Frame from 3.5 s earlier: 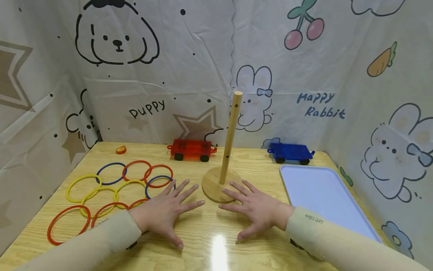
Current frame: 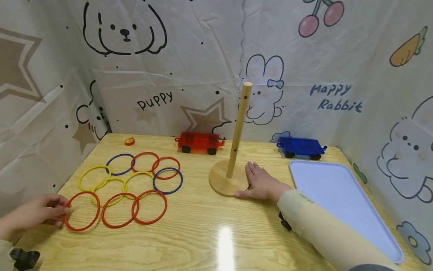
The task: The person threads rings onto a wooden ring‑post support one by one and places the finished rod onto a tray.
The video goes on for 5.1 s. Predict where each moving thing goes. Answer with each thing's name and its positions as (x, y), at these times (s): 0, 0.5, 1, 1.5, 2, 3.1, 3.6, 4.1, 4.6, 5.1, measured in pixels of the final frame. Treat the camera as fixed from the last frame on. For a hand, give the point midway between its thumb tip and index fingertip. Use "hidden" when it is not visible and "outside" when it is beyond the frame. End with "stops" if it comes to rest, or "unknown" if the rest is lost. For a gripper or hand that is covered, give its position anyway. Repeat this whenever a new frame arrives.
red plastic ring: (82, 211) (124, 154) (221, 82) (229, 132) (226, 171) (226, 177) stops
red plastic ring: (150, 207) (150, 207) (150, 207) (150, 207) (150, 207) (150, 207) (150, 207) (151, 208) (152, 184) (183, 120)
left hand: (75, 204) (111, 156) (198, 89) (215, 130) (216, 166) (136, 182) (133, 197) (139, 204) (139, 180) (168, 118)

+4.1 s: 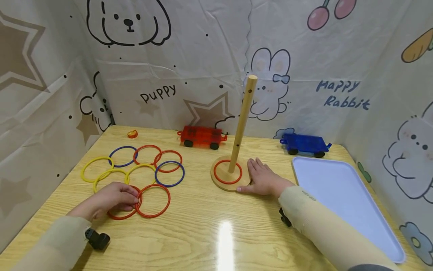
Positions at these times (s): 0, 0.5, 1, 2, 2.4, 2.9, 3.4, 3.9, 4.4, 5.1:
red plastic ring: (153, 201) (153, 177) (186, 114) (228, 152) (226, 169) (229, 175) stops
red plastic ring: (124, 202) (124, 202) (124, 202) (124, 202) (124, 202) (124, 202) (124, 202) (124, 202) (123, 202) (144, 153)
left hand: (141, 197) (140, 174) (171, 111) (216, 144) (214, 163) (216, 167) (181, 150) (121, 178) (121, 186) (135, 146)

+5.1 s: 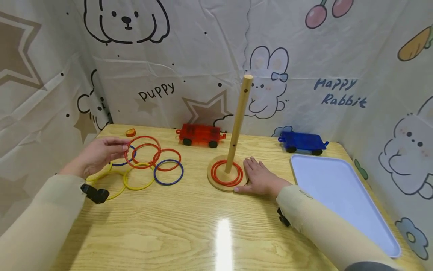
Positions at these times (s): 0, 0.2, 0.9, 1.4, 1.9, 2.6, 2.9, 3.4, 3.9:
red plastic ring: (143, 152) (161, 126) (239, 89) (226, 157) (223, 170) (219, 170) stops
blue plastic ring: (168, 172) (168, 172) (168, 172) (168, 172) (168, 172) (168, 172) (168, 172) (165, 173) (160, 144)
left hand: (133, 145) (148, 120) (221, 83) (215, 146) (210, 161) (155, 160) (156, 168) (156, 168) (149, 141)

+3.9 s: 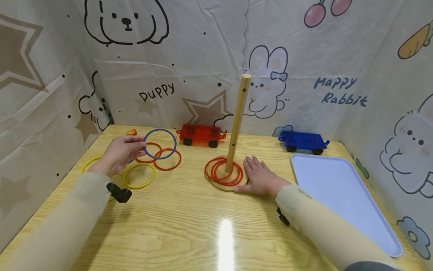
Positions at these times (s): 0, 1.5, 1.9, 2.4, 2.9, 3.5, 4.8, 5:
blue plastic ring: (160, 144) (227, 140) (219, 166) (223, 167) stops
yellow plastic ring: (140, 175) (140, 175) (140, 175) (140, 175) (140, 175) (140, 175) (141, 156) (143, 138)
left hand: (149, 141) (215, 132) (208, 157) (211, 162) (186, 146) (120, 167) (130, 153) (133, 138)

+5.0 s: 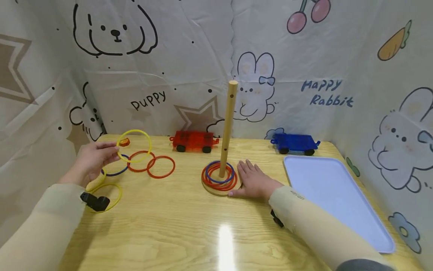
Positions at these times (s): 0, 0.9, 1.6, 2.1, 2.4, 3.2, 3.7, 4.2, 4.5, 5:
yellow plastic ring: (134, 146) (230, 97) (217, 171) (220, 179) stops
red plastic ring: (161, 167) (161, 167) (161, 167) (161, 167) (161, 167) (161, 167) (164, 159) (176, 112) (207, 79) (222, 130)
left hand: (125, 146) (212, 93) (206, 163) (201, 161) (171, 145) (153, 160) (154, 154) (164, 111) (192, 82) (210, 125)

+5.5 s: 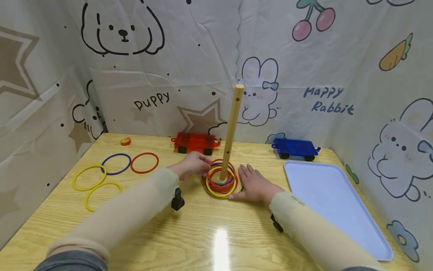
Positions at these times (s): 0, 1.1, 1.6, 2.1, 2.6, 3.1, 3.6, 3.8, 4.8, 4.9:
yellow plastic ring: (89, 178) (89, 178) (91, 171) (92, 165) (93, 160) (129, 119) (212, 82) (229, 101) (218, 172) (220, 176)
left hand: (211, 164) (109, 145) unknown

